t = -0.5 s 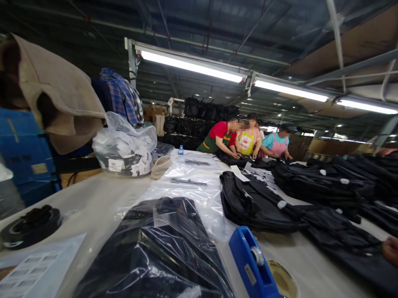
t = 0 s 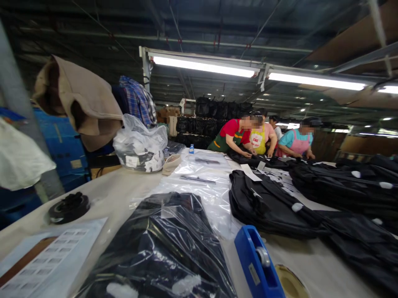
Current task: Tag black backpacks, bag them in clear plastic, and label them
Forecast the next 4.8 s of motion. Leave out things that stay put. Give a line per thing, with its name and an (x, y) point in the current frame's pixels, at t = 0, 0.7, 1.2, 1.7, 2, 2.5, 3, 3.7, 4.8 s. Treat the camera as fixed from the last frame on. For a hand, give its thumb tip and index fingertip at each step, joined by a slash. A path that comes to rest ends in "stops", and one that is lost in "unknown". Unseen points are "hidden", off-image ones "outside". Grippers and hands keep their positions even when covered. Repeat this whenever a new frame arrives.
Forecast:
black backpack: hidden (161, 279) (153, 282) (155, 278) (158, 260) (152, 263) (155, 262) (150, 245) (152, 244)
clear plastic bag: hidden (165, 266) (156, 271) (158, 268) (161, 253) (156, 257) (146, 263) (161, 241) (162, 247)

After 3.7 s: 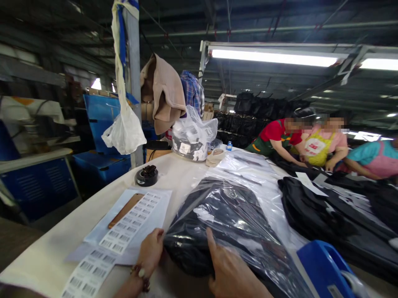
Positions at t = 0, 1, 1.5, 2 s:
left hand: (161, 235)/(166, 234) (171, 261)/(181, 264) unknown
right hand: (219, 279)/(208, 231) (218, 268)/(210, 227) (201, 273)/(199, 249) outside

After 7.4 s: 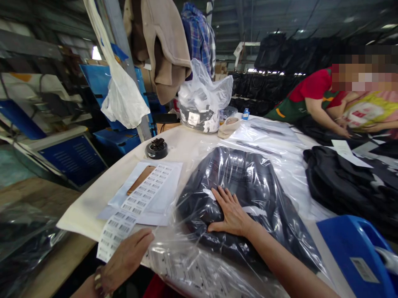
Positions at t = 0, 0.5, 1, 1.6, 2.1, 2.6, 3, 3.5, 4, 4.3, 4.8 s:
clear plastic bag: (236, 213) (236, 213) (235, 213) (233, 212) (236, 212) (238, 210) (237, 206) (237, 203) stops
left hand: (144, 244)/(154, 238) (166, 228)/(176, 212) (213, 249)/(228, 223) (216, 251)/(231, 226) (216, 250)/(233, 229) (219, 249)/(239, 252) (226, 262)/(240, 252) (241, 252)/(239, 252) (239, 254)/(239, 250) (246, 258)/(244, 249) (249, 249)/(239, 253)

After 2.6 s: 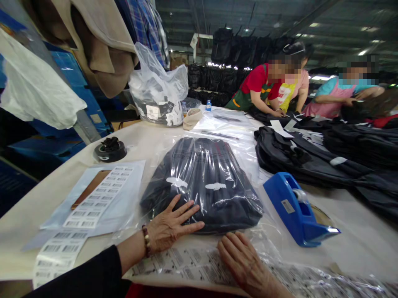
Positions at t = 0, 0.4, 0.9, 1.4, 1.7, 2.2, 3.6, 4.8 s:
left hand: (186, 230)/(203, 225) (191, 238)/(203, 225) (203, 224)/(203, 225) (201, 227)/(203, 224) (208, 227)/(207, 222) (211, 220)/(203, 227) unknown
right hand: (229, 258)/(216, 248) (219, 227)/(223, 236) (241, 236)/(238, 241) (258, 227)/(253, 229) (254, 222)/(251, 228) (270, 234)/(266, 229) (273, 220)/(271, 229) (335, 213)/(327, 223)

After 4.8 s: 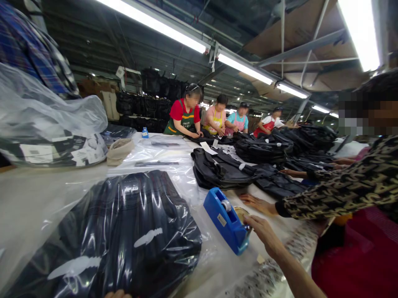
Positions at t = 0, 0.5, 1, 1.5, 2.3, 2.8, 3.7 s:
black backpack: hidden hidden (113, 254) (108, 255) (111, 253) (123, 251) (125, 247)
piece of clear tape: (240, 215) (248, 227) (259, 258) (231, 280) hidden hidden hidden
right hand: (244, 216)/(244, 226) (254, 223)/(253, 230) (256, 246)/(255, 251) (236, 289)/outside (188, 249)/(195, 237) outside/(146, 292) outside/(149, 290)

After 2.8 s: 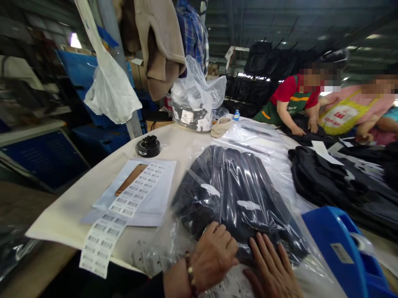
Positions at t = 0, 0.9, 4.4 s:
left hand: (239, 263)/(233, 247) (179, 221)/(176, 229) (183, 219)/(176, 229)
right hand: (246, 268)/(249, 240) (251, 266)/(252, 241) (222, 268)/(224, 278)

